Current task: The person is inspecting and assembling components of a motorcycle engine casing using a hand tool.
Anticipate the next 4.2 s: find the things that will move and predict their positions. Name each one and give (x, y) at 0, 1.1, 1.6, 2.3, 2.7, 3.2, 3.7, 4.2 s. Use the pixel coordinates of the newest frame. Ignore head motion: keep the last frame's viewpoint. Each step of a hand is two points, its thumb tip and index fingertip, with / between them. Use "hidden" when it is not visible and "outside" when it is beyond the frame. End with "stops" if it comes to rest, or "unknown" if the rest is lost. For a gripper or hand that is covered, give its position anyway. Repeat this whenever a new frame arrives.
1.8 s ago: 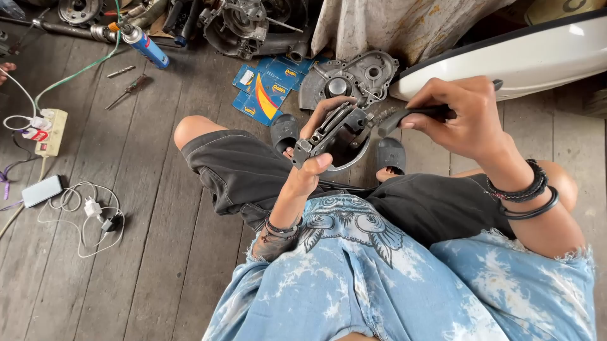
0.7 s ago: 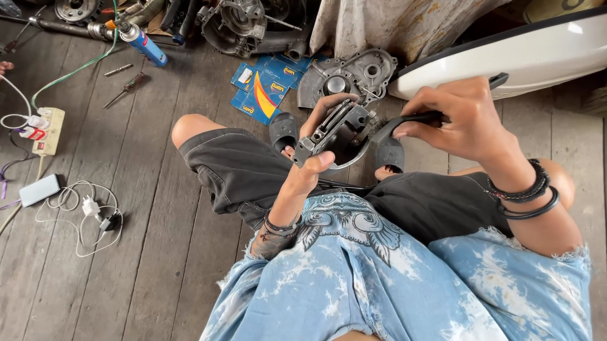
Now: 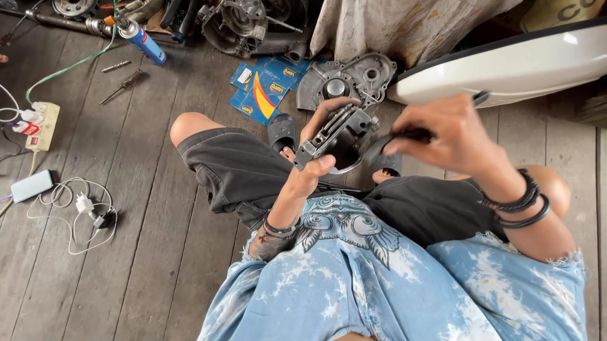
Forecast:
black-handled wire brush: (424, 131) (436, 121) (427, 127) (440, 113) (426, 125) (435, 116) (441, 82) (446, 82)
left hand: (333, 158)/(355, 103) (345, 162)/(354, 103) (347, 164)/(350, 104) (349, 161)/(352, 100) (344, 157)/(353, 100) stops
right hand: (385, 153)/(394, 135) (399, 139)/(407, 124) (389, 149)/(398, 128) (399, 132)/(412, 114) (387, 147)/(398, 126) (397, 138)/(407, 118) (400, 121)/(411, 99) (392, 120)/(406, 102)

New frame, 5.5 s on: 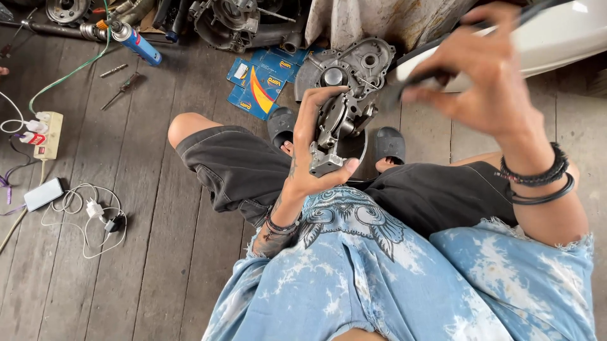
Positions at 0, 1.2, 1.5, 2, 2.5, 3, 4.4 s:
grey metal engine casing with crankshaft: (340, 131) (343, 129) (353, 132) (352, 127) (349, 129) stops
black-handled wire brush: (457, 55) (421, 105) (438, 98) (436, 90) (448, 86) (444, 86) (451, 98)
left hand: (355, 156)/(345, 93) (384, 149)/(327, 86) (392, 154)/(345, 90) (386, 152)/(340, 86) (386, 153)/(340, 88) (388, 163)/(346, 91) (388, 166)/(343, 92)
right hand: (398, 93)/(411, 79) (370, 113)/(395, 108) (380, 120)/(409, 107) (362, 127)/(385, 103) (373, 123)/(395, 97) (377, 126)/(407, 100) (396, 129)/(414, 107)

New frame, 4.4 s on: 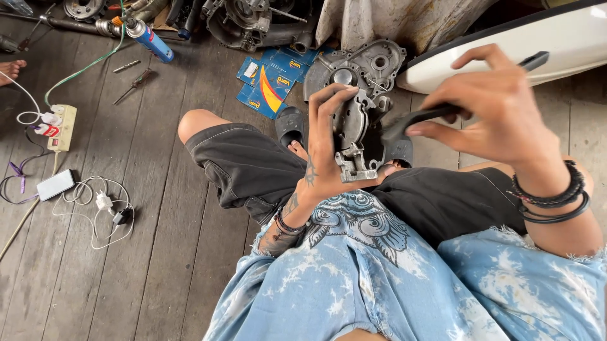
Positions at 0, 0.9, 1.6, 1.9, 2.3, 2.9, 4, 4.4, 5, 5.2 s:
grey metal engine casing with crankshaft: (358, 132) (353, 131) (360, 141) (367, 147) (370, 157) (373, 164) (373, 154) (372, 153) (372, 153) (375, 149)
black-handled wire brush: (463, 99) (461, 85) (445, 85) (446, 93) (444, 99) (454, 95) (455, 86) (447, 91) (439, 97) (443, 89)
left hand: (397, 166)/(354, 90) (387, 160)/(343, 90) (389, 183)/(358, 97) (391, 188)/(369, 101) (388, 202)/(368, 109) (378, 220)/(383, 119) (389, 202)/(380, 108) (389, 201)/(379, 107) (389, 200)/(382, 107) (394, 195)/(384, 104)
right hand: (406, 130)/(425, 108) (410, 122)/(437, 96) (415, 111)/(426, 100) (411, 126)/(424, 107) (414, 116)/(425, 107) (420, 131)/(441, 114) (410, 134)/(430, 111) (408, 141)/(424, 115) (400, 147)/(418, 126) (407, 137)/(422, 111)

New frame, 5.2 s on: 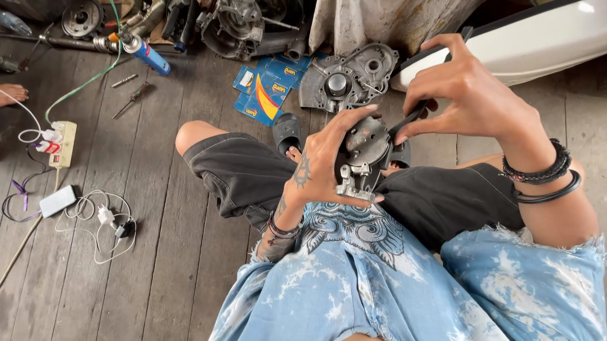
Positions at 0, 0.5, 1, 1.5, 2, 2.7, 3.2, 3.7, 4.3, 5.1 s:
grey metal engine casing with crankshaft: (365, 154) (361, 156) (362, 158) (343, 139) (337, 134) (345, 138) (348, 135) (352, 137) (346, 134) (329, 171)
black-handled wire brush: (430, 93) (445, 78) (429, 98) (448, 75) (427, 126) (438, 128) (437, 130) (438, 136) (433, 134) (480, 64)
left hand: (386, 199)/(371, 110) (382, 202)/(368, 113) (379, 206)/(368, 115) (372, 183)/(329, 94) (365, 144)/(327, 93) (363, 137)/(348, 103) (364, 134)/(358, 100) (359, 132)/(362, 103) (366, 135)/(359, 99) (345, 170)/(318, 166)
right hand: (397, 141)/(411, 115) (408, 115)/(430, 91) (398, 148)/(409, 127) (418, 82)/(418, 67) (401, 147)/(397, 141) (397, 141)/(413, 132) (397, 143)/(398, 129) (392, 141)/(401, 138) (403, 137)/(405, 133) (452, 62)/(456, 59)

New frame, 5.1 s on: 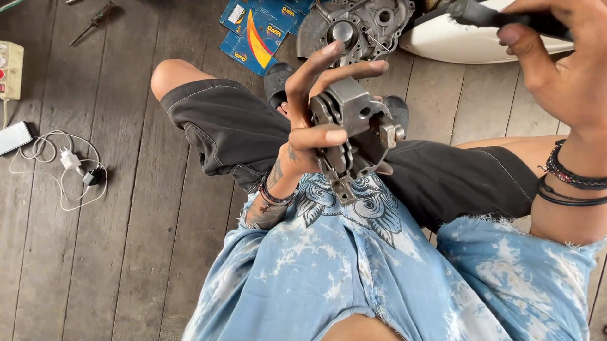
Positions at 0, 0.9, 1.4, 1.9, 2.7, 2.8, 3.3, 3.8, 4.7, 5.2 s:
grey metal engine casing with crankshaft: (353, 138) (371, 110) (370, 101) (369, 92) (305, 66) (299, 64) (347, 65) (352, 76) (351, 77) (389, 21)
black-handled wire brush: (536, 23) (467, 118) (460, 115) (461, 115) (491, 68) (494, 63) (491, 51) (488, 43) (482, 37) outside
left hand: (368, 138)/(344, 131) (383, 110)/(391, 94) (369, 82)/(396, 77) (384, 89)/(401, 68) (322, 106)/(298, 20) (260, 78)/(295, 29) (304, 73)/(332, 49) (333, 123)/(333, 38) (343, 133)/(337, 33) (366, 74)/outside
right hand: (503, 16)/(508, 14) (405, 128)/(415, 118) (407, 118)/(418, 115) (412, 114)/(415, 109) (448, 69)/(456, 55) (456, 60)/(465, 52) (400, 110)/(438, 68) (389, 123)/(427, 70) (405, 108)/(433, 58) (390, 97)/outside

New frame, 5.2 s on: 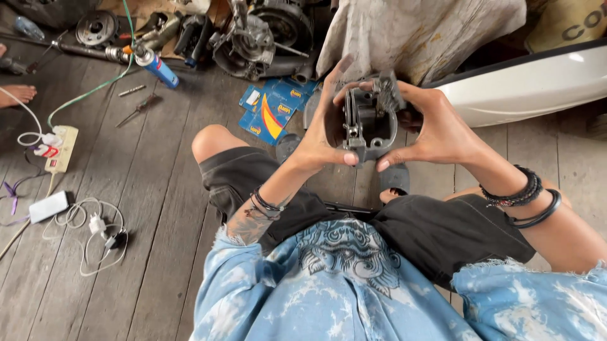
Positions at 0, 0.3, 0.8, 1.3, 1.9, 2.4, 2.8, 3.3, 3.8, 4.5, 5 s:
grey metal engine casing with crankshaft: (369, 118) (385, 57) (388, 32) (363, 34) (376, 31) (368, 32) (377, 32) (385, 62) (373, 37) (368, 58) (370, 68)
black-handled wire brush: (401, 102) (422, 30) (424, 6) (394, 9) (412, 8) (419, 18) (428, 22) (420, 11) (424, 10) (400, 29) (401, 16)
left hand: (355, 157)/(346, 57) (362, 63)/(364, 9) (367, 49)/(380, 41) (349, 34)/(358, 28) (356, 48)/(365, 34) (363, 55)/(368, 22) (389, 62)/outside (382, 94)/(390, 42) (378, 64)/(384, 24) (360, 86)/(379, 57) (351, 96)/(382, 77)
right hand: (377, 170)/(364, 86) (389, 89)/(385, 19) (379, 67)/outside (364, 60)/(377, 2) (383, 42)/outside (396, 33)/outside (400, 44)/(421, 13) (395, 22)/(417, 23) (397, 37)/(398, 20) (385, 45)/(382, 39) (385, 27)/(392, 38)

